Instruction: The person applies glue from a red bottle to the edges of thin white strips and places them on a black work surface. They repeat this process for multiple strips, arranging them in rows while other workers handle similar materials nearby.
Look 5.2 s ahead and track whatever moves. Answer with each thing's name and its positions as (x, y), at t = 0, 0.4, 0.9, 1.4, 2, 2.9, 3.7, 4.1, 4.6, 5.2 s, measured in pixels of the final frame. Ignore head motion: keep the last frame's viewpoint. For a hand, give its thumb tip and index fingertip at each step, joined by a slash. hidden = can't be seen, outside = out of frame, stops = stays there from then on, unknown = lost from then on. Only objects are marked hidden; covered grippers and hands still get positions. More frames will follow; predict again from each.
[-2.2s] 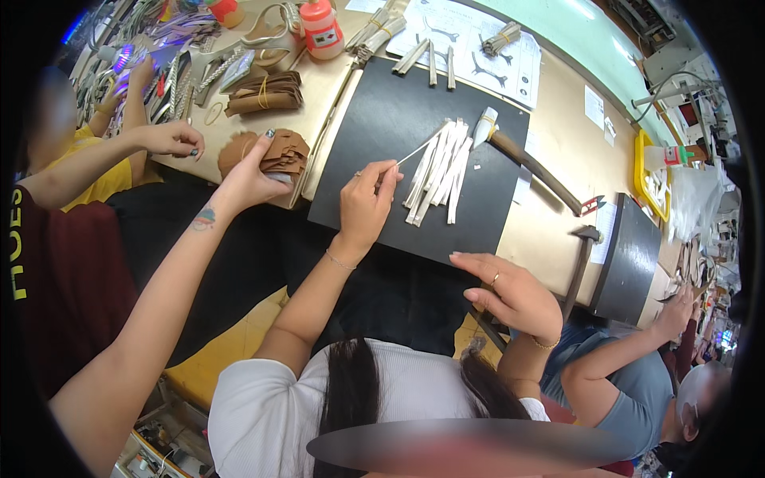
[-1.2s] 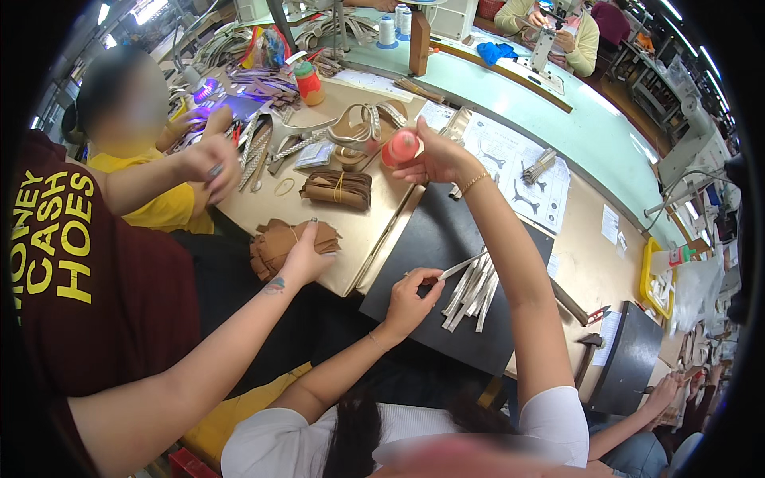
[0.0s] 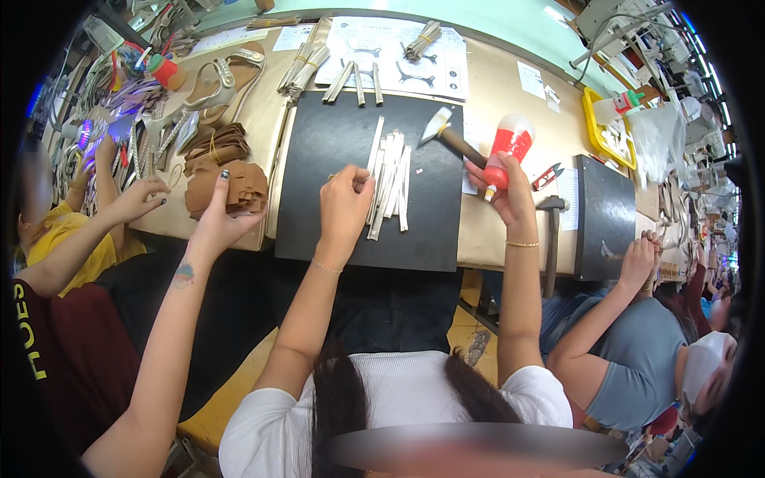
red glue bottle: (507, 153) (530, 163) (531, 163) (455, 132) (432, 124) hidden (393, 152) (386, 159) (451, 131) (409, 157)
thin white strip: (375, 146) (424, 142) (370, 183) (374, 188) (374, 188) (371, 191) (361, 208) (357, 216) (378, 190) (368, 208)
pile of white strips: (391, 182) (432, 184) (430, 191) stops
wooden-handled hammer with pale head: (464, 148) (502, 143) (494, 162) stops
left hand: (370, 179)/(365, 176) (415, 171)/(411, 168) (350, 211)/(347, 204) (356, 219)/(354, 210) (357, 221)/(345, 198) (358, 220)/(338, 191) (360, 222)/(337, 186) (361, 223)/(336, 183) (360, 222)/(333, 181) (368, 225)/(345, 186)
right hand: (502, 152)/(492, 154) (535, 156)/(520, 154) (537, 172)/(524, 145) (465, 128)/(459, 118) (425, 123)/(434, 112) unknown

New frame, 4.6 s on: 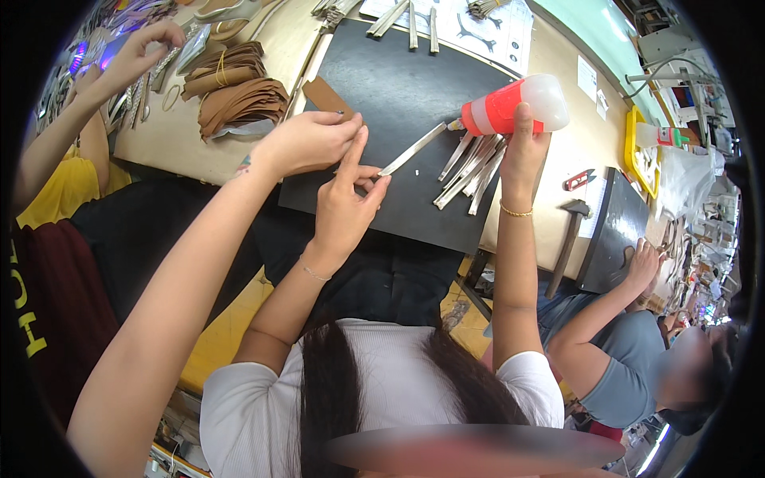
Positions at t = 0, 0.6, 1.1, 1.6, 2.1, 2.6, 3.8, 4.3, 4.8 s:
red glue bottle: (512, 108) (464, 123) (567, 163) (575, 192) (571, 195) (571, 192) (523, 123) (509, 127) (473, 136)
thin white strip: (414, 149) (398, 167) (457, 112) (451, 29) (450, 37) stops
thin white strip: hidden hidden hidden hidden (460, 146) (448, 128) (436, 158) (427, 164) (412, 178)
left hand: (385, 180)/(364, 128) (392, 185)/(377, 136) (433, 141)/(428, 89) (465, 57)/(453, 21) (437, 174)/(431, 155) (423, 162)/(414, 164) (403, 186)/(402, 179) (406, 188)/(401, 168) (408, 193)/(404, 159)
right hand: (520, 102)/(522, 91) (464, 123)/(464, 106) (608, 177)/(580, 141) (609, 209)/(587, 173) (606, 213)/(583, 176) (607, 211)/(583, 174) (523, 122)/(525, 110) (504, 127)/(510, 115) (464, 138)/(467, 127)

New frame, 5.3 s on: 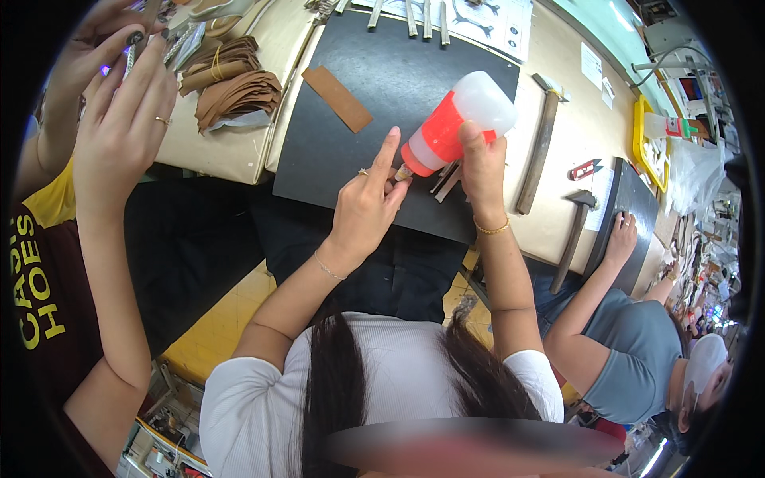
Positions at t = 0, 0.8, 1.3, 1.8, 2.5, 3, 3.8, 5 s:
red glue bottle: (455, 125) (572, 142) (588, 162) (576, 153) (538, 114) (516, 97) (510, 97) (504, 84)
thin white strip: (400, 176) (457, 82) (471, 29) stops
thin white strip: hidden hidden hidden (461, 140) (428, 138) stops
left hand: (405, 182)/(393, 129) (433, 99)/(417, 39) (454, 130)/(443, 111) (438, 158)/(432, 155) (406, 175)/(401, 159) (401, 175)/(396, 159) (405, 178)/(397, 161) (406, 180)/(393, 152)
right hand: (470, 117)/(457, 102) (604, 155)/(585, 132) (616, 178)/(598, 150) (607, 169)/(588, 139) (552, 116)/(543, 97) (513, 93)/(521, 82) (504, 94)/(515, 81) (496, 81)/(504, 69)

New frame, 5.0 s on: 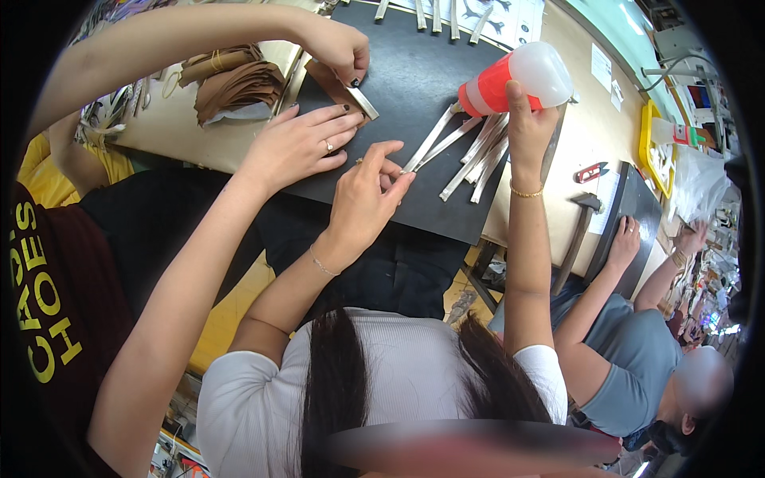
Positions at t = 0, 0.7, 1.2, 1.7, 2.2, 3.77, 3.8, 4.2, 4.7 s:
red glue bottle: (514, 82) (503, 84) (483, 98) (459, 117) (585, 131) (592, 179) (592, 179) (591, 176) (584, 166)
thin white strip: (430, 137) (427, 142) (419, 154) (426, 147) (433, 139) (500, 12) (500, 12) (501, 28) (501, 28)
thin white strip: hidden hidden hidden hidden hidden (464, 131) (464, 131) (457, 134) (449, 138)
left hand: (410, 177)/(397, 147) (408, 178)/(396, 144) (409, 179)/(398, 143) (409, 179)/(401, 142) (410, 175)/(398, 132) (510, 36)/(511, 4) (510, 38)/(512, 7) (520, 73)/(511, 40) (425, 170)/(419, 151)
right hand: (507, 80)/(515, 67) (492, 82)/(504, 70) (472, 97)/(480, 86) (457, 114)/(453, 103) (627, 150)/(598, 114) (626, 199)/(599, 161) (626, 198)/(598, 161) (625, 196)/(599, 158) (620, 187)/(593, 149)

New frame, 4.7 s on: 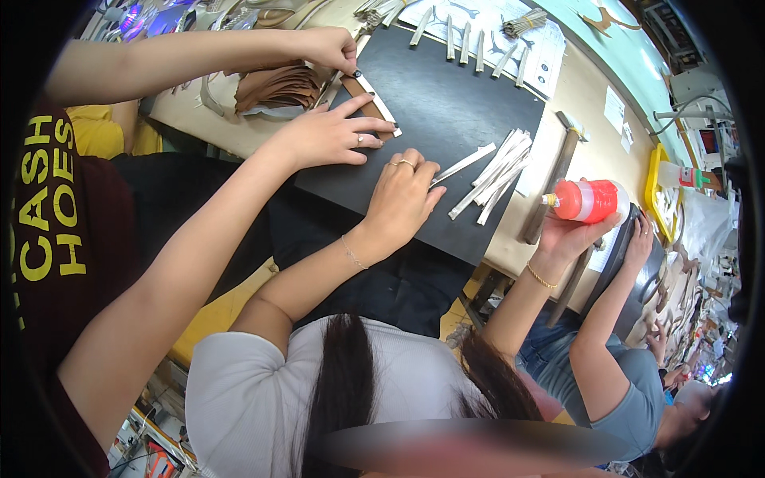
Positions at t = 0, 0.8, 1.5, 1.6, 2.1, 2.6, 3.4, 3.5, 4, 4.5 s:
red glue bottle: (588, 201) (579, 192) (552, 159) (551, 159) (558, 164) (546, 152) (522, 143) (514, 143) (473, 150) (549, 150)
thin white strip: (464, 164) (455, 166) (446, 174) (446, 173) (443, 163) (442, 172) (437, 177) (433, 178) (415, 188) (442, 177)
left hand: (438, 189)/(435, 170) (430, 191)/(429, 177) (416, 208)/(414, 187) (416, 204)/(413, 186) (411, 191)/(410, 180) (407, 195)/(407, 185) (405, 200)/(405, 168) (406, 200)/(405, 168) (406, 200)/(406, 165) (407, 200)/(404, 161)
right hand: (621, 221)/(598, 186) (616, 210)/(593, 176) (575, 166)/(565, 143) (577, 166)/(565, 142) (586, 174)/(570, 148) (562, 155)/(554, 139) (516, 142)/(526, 132) (509, 142)/(516, 133) (466, 150)/(469, 142) (582, 157)/(560, 132)

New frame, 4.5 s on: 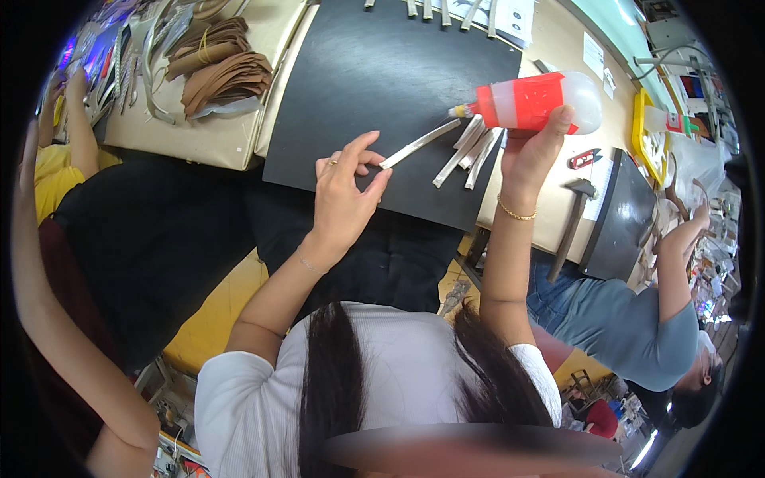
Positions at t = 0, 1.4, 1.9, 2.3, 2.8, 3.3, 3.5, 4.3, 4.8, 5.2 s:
red glue bottle: (534, 104) (591, 168) (579, 154) (564, 141) (526, 118) (506, 99) (500, 100) (439, 118) (548, 113) (560, 131)
thin white strip: (420, 143) (510, 27) stops
thin white strip: hidden (446, 156) (455, 151) (425, 144) (402, 140) (403, 141) (402, 141) (379, 167) (405, 141) (405, 136)
left hand: (385, 174)/(376, 134) (498, 62)/(490, 39) (436, 174)/(426, 165) (397, 167)/(393, 165) (375, 173)/(369, 160) (372, 176)/(368, 160) (372, 175)/(368, 161) (375, 178)/(365, 143) (374, 177)/(368, 152) (374, 159)/(367, 149)
right hand: (573, 110)/(543, 84) (624, 191)/(603, 153) (617, 177)/(592, 138) (592, 156)/(569, 127) (534, 122)/(530, 106) (501, 100)/(508, 86) (493, 100)/(501, 88) (442, 122)/(438, 106) (597, 128)/(559, 91) (603, 148)/(572, 115)

